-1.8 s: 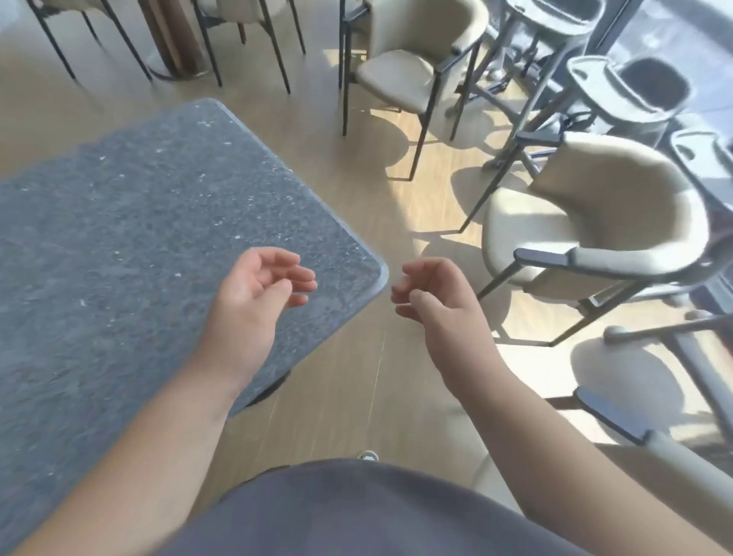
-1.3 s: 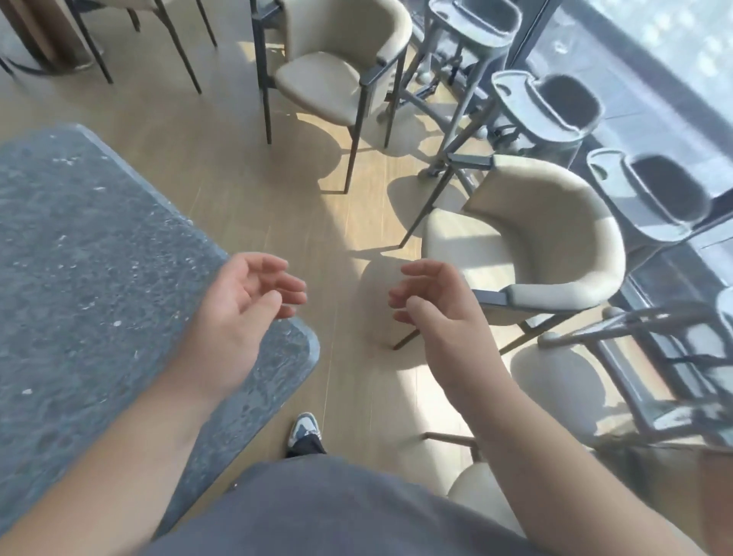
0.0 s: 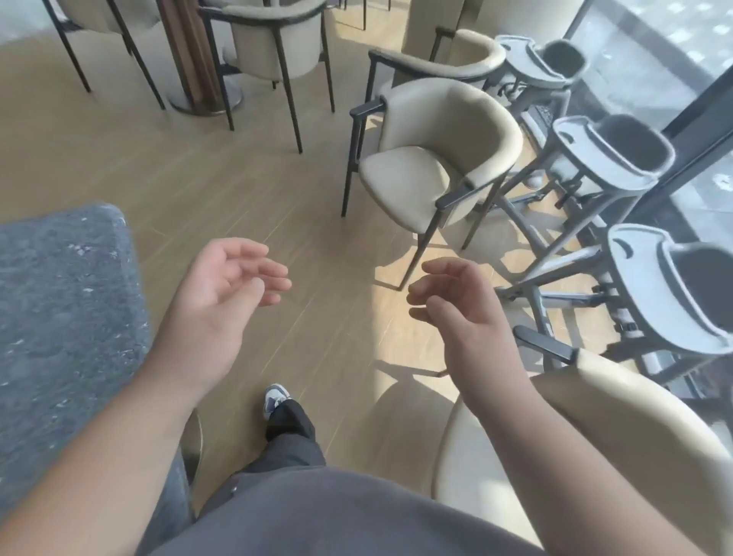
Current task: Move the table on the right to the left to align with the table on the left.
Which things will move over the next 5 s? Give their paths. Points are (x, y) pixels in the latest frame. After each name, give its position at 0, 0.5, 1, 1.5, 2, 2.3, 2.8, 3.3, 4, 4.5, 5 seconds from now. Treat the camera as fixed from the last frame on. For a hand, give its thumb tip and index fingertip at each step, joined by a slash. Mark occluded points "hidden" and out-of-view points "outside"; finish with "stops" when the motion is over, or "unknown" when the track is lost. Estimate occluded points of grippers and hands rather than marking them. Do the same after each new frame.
left hand: (255, 283)/(265, 253) (96, 113)/(102, 91) (111, 32)/(111, 6) outside outside outside outside outside outside outside outside
right hand: (436, 308)/(423, 273) (224, 102)/(209, 81) (218, 7)/outside outside outside outside outside outside outside outside outside

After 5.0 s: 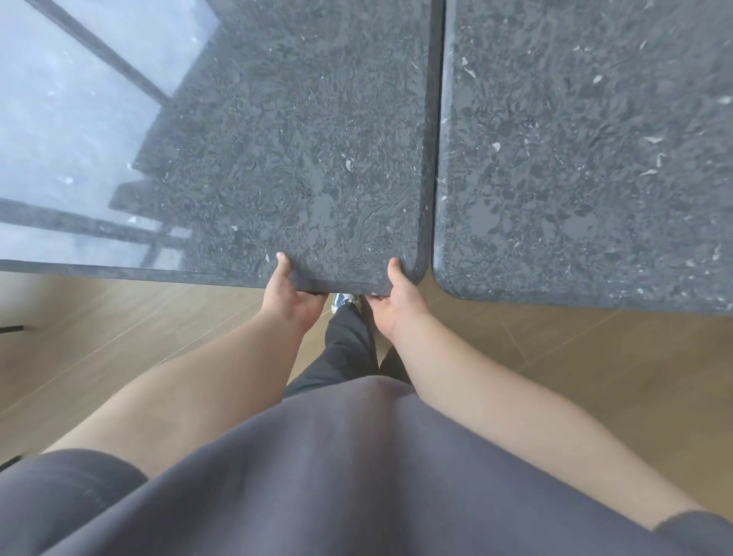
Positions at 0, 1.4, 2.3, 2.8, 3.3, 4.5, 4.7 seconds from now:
gray speckled square table: (229, 103) (229, 103) (229, 103) (229, 103) (205, 77) (202, 62) (202, 62)
left hand: (292, 249)/(313, 261) (297, 287)/(307, 287) (263, 309)/(272, 301) (197, 280)/(206, 272) (192, 244)/(213, 254) (174, 269)/(197, 262) (178, 250)/(200, 242)
right hand: (384, 258)/(380, 268) (406, 319)/(406, 291) (375, 320)/(381, 299) (332, 284)/(340, 287) (348, 253)/(341, 259) (342, 315)/(357, 296) (350, 311)/(355, 289)

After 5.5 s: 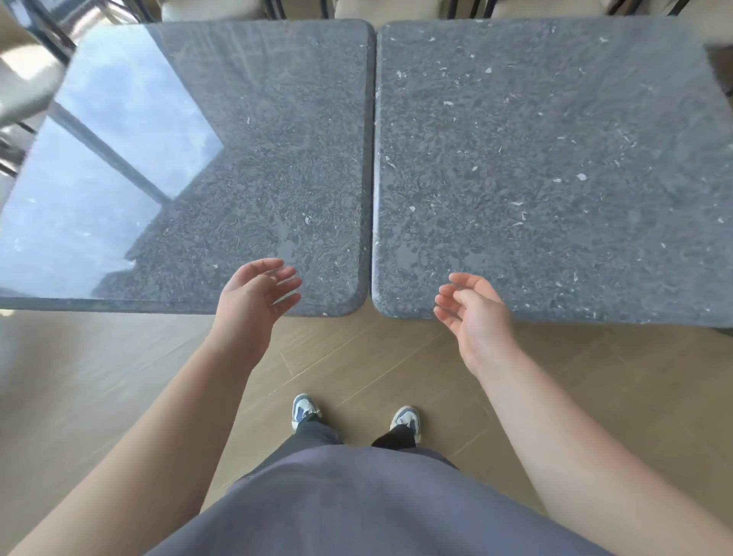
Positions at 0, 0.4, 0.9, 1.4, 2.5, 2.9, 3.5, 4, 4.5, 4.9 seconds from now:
left hand: (275, 285)/(282, 266) (260, 223)/(269, 191) (244, 112)/(254, 55) (592, 150)/(648, 112) outside outside outside outside outside outside
right hand: (456, 300)/(449, 280) (452, 211)/(443, 185) (537, 88)/(534, 26) outside outside outside outside outside outside outside

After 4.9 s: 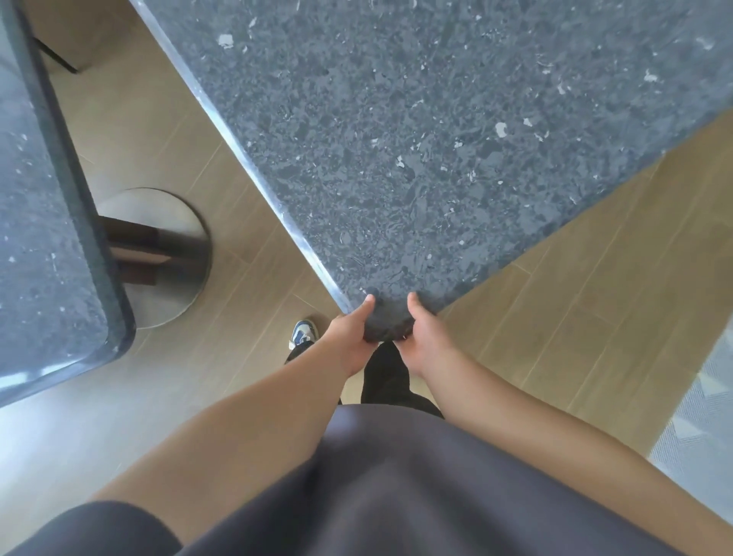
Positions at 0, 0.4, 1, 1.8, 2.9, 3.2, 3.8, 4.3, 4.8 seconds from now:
gray speckled square table: (424, 97) (425, 93) (413, 104) (395, 105) (349, 15) stops
left hand: (378, 299)/(376, 305) (375, 299)/(374, 306) (355, 303)/(357, 308) (237, 292)/(246, 299) (256, 293)/(273, 282) (499, 300)/(514, 291) outside unknown
right hand: (406, 291)/(397, 299) (407, 292)/(400, 302) (388, 294)/(377, 310) (264, 291)/(263, 304) (393, 323)/(387, 318) (662, 396)/(667, 389) unknown

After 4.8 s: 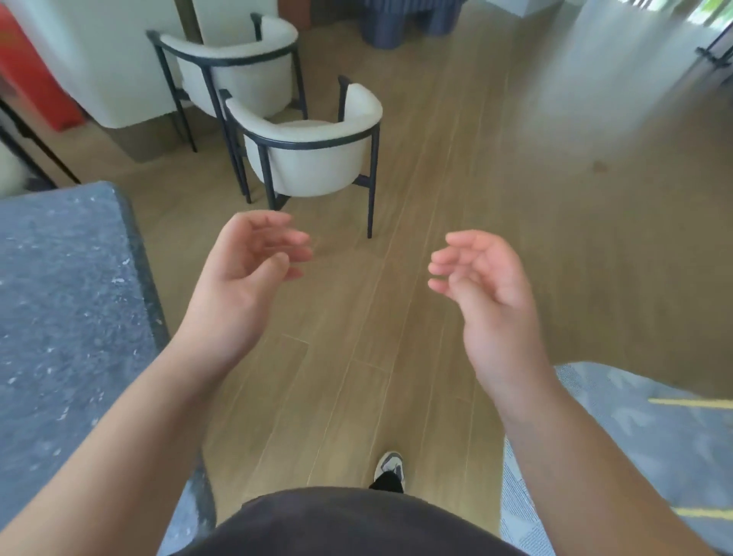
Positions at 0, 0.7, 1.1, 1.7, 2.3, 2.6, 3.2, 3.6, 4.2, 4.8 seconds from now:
left hand: (277, 257)/(288, 223) (185, 140)/(177, 114) (84, 29)/(76, 4) outside outside outside outside outside outside outside
right hand: (459, 275)/(446, 240) (317, 108)/(298, 82) (201, 11)/outside outside outside outside outside outside outside outside

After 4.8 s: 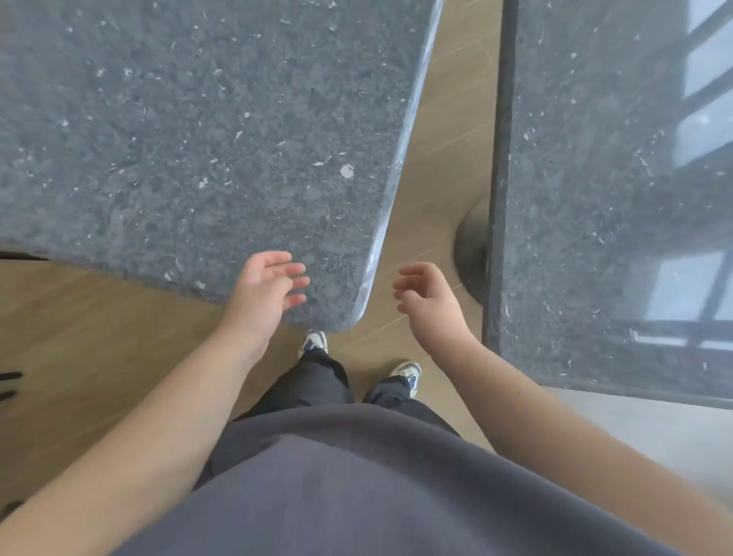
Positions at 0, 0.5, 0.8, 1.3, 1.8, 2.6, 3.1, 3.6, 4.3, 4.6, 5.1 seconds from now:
gray speckled square table: (206, 120) (224, 156) (223, 150) (213, 150) (251, 145) (269, 127) (279, 118) (257, 103) stops
left hand: (281, 285)/(289, 262) (286, 300)/(298, 303) (286, 287)/(299, 290) (287, 285)/(298, 291) (337, 268)/(348, 277) (395, 238)/(412, 251) (416, 223)/(434, 239) (396, 263)/(404, 266) outside outside outside
right hand: (410, 297)/(399, 275) (339, 302)/(334, 310) (335, 296)/(332, 304) (333, 298)/(334, 304) (385, 275)/(381, 285) (434, 250)/(426, 260) (454, 232)/(446, 242) (448, 264)/(439, 266) (112, 264)/(100, 259) outside outside

